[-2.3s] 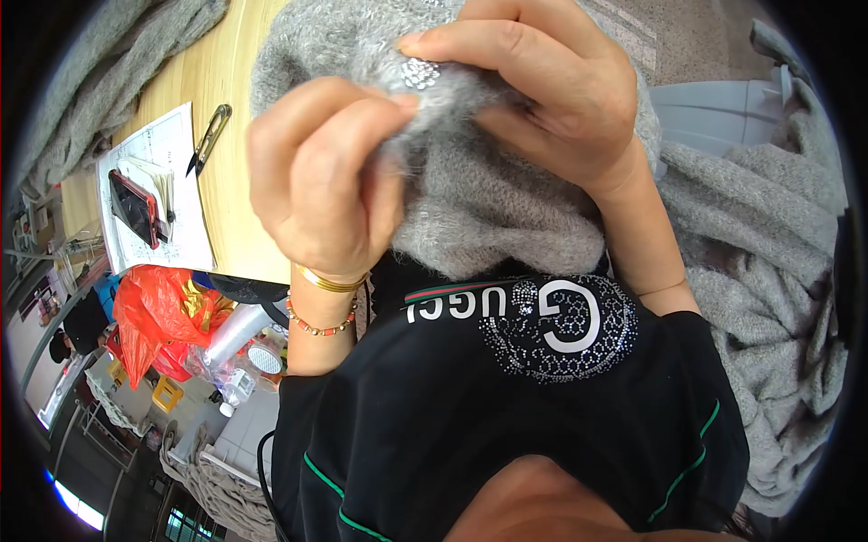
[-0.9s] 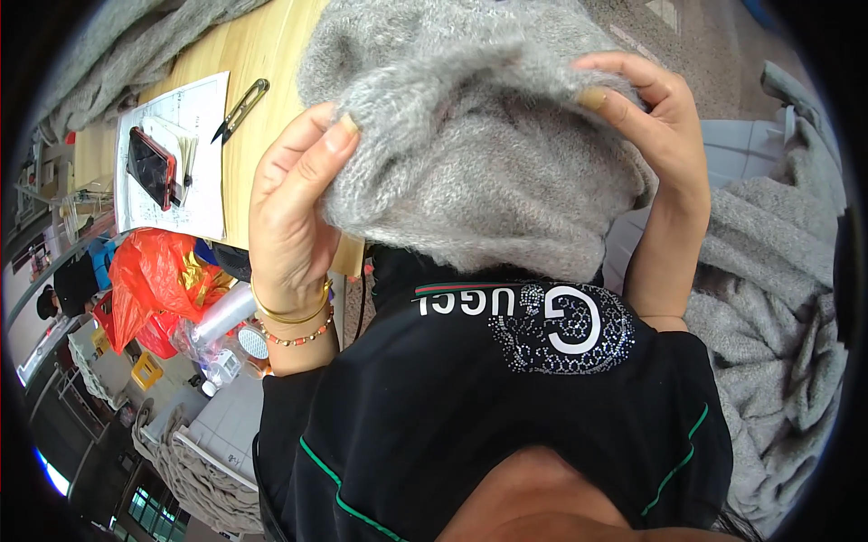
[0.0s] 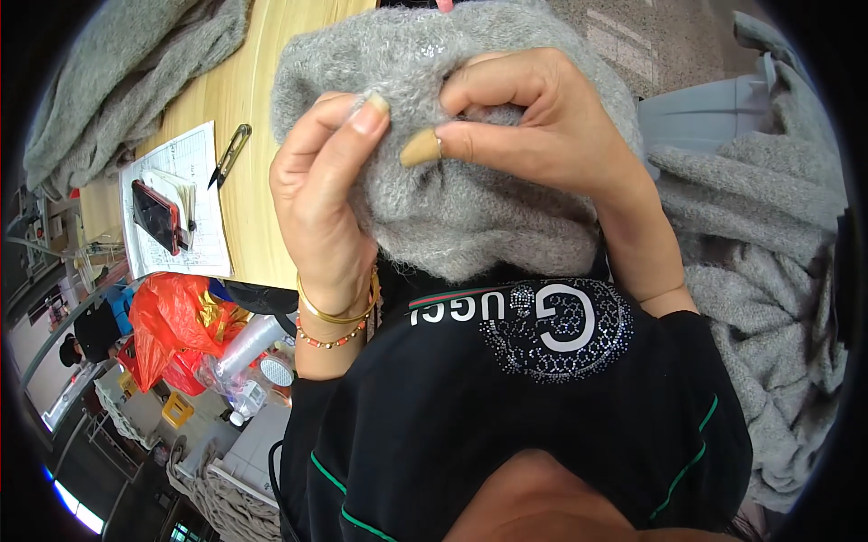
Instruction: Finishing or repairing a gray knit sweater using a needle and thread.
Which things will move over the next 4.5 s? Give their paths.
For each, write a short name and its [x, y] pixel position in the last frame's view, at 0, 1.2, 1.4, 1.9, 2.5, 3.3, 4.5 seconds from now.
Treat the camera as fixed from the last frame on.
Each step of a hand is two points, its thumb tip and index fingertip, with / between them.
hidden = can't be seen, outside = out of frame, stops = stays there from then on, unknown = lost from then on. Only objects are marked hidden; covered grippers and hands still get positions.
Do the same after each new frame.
gray knit sweater with rhinestone buttons: [454, 156] [460, 161] [458, 144] [465, 129] [436, 185] [390, 173] [399, 173]
metal thread snips: [229, 154] [229, 154] [229, 154] [229, 154] [229, 154] [182, 169] [425, 120]
left hand: [362, 114]/[373, 92] [362, 99]/[422, 63] [374, 94]/[421, 61] [372, 90]/[413, 55] [431, 126]/[444, 102] [364, 150]/[381, 134] [323, 159]/[335, 127]
right hand: [442, 140]/[442, 125] [447, 132]/[457, 119] [463, 112]/[459, 95] [560, 100]/[538, 62] [263, 142]/[242, 108] [206, 137]/[214, 121] [435, 147]/[405, 112]

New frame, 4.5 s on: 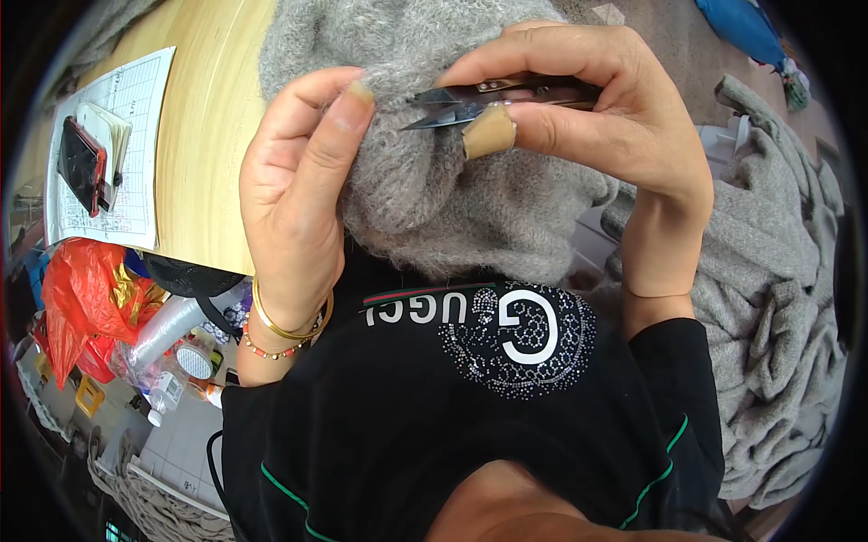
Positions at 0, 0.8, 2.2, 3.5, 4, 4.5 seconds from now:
gray knit sweater with rhinestone buttons: [441, 149] [426, 163] [483, 134] [522, 131] [588, 158] [551, 148]
metal thread snips: [499, 99] [478, 112] [197, 103] stops
left hand: [348, 105]/[367, 71] [373, 112]/[388, 80] [324, 109]/[331, 103] [459, 101]/[433, 51] [556, 105]/[557, 62] [513, 91]/[504, 43]
right hand: [503, 133]/[464, 81] [527, 178]/[475, 130] [591, 117]/[580, 60] [598, 123]/[593, 92] [617, 175]/[632, 157] [580, 139]/[592, 126]

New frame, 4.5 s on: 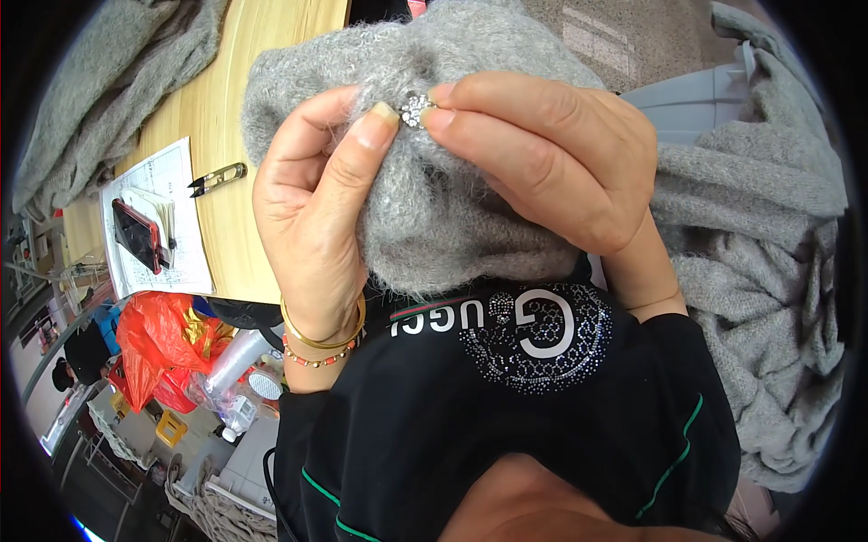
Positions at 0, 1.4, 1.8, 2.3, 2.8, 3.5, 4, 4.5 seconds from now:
gray knit sweater with rhinestone buttons: [434, 156] [371, 189] [375, 181] [376, 174] [379, 165] [397, 163] [415, 168] [427, 162]
left hand: [376, 125]/[365, 85] [350, 165]/[320, 142] [348, 165]/[334, 141] [349, 168]/[335, 155] [349, 167]/[330, 153] [379, 172]/[367, 149] [327, 193]/[328, 167] [348, 176]/[329, 129]
right hand: [475, 132]/[452, 121] [373, 140]/[293, 124] [405, 134]/[373, 106] [412, 145]/[395, 131] [427, 147]/[390, 124] [443, 117]/[417, 105] [511, 126]/[485, 101] [522, 112]/[499, 93]

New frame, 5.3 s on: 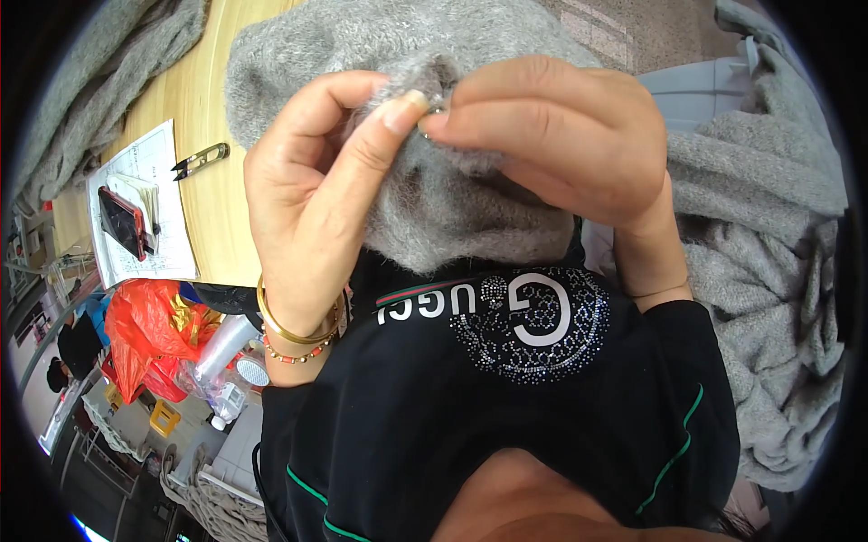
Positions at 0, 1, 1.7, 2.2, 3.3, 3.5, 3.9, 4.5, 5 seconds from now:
gray knit sweater with rhinestone buttons: [427, 142] [416, 134] [417, 136] [412, 137] [375, 150] [380, 145] [399, 147] [409, 155] [400, 155]
left hand: [400, 122]/[399, 88] [350, 107]/[372, 78] [376, 116]/[367, 84] [400, 146]/[358, 95] [362, 154]/[357, 131] [368, 149]/[358, 134] [388, 160]/[370, 140] [381, 173]/[393, 158] [371, 162]/[369, 144]
right hand: [500, 137]/[457, 120] [483, 137]/[432, 110] [460, 121]/[445, 107] [438, 85]/[407, 77] [431, 123]/[412, 97] [437, 141]/[411, 126] [444, 137]/[405, 123] [432, 141]/[393, 129] [444, 136]/[410, 103]

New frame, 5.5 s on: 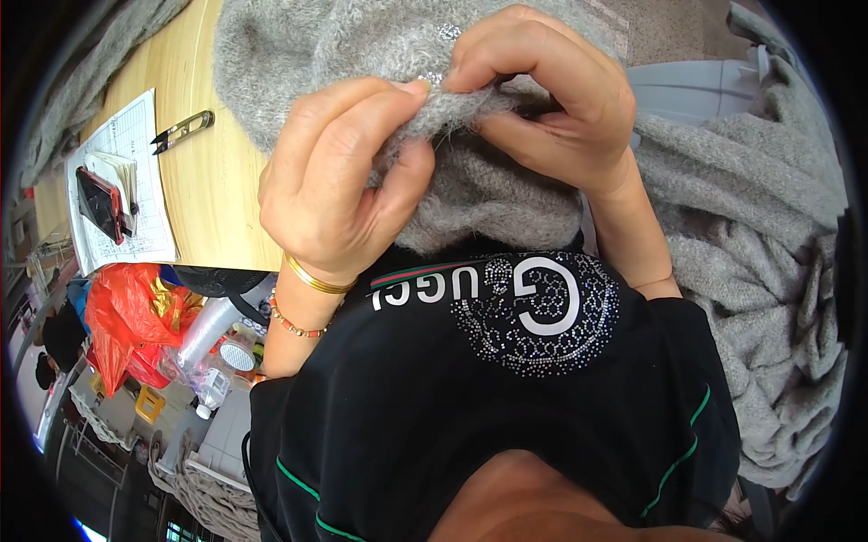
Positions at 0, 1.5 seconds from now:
left hand: [405, 124]/[413, 87] [408, 137]/[411, 109]
right hand: [487, 110]/[474, 68] [455, 98]/[430, 67]

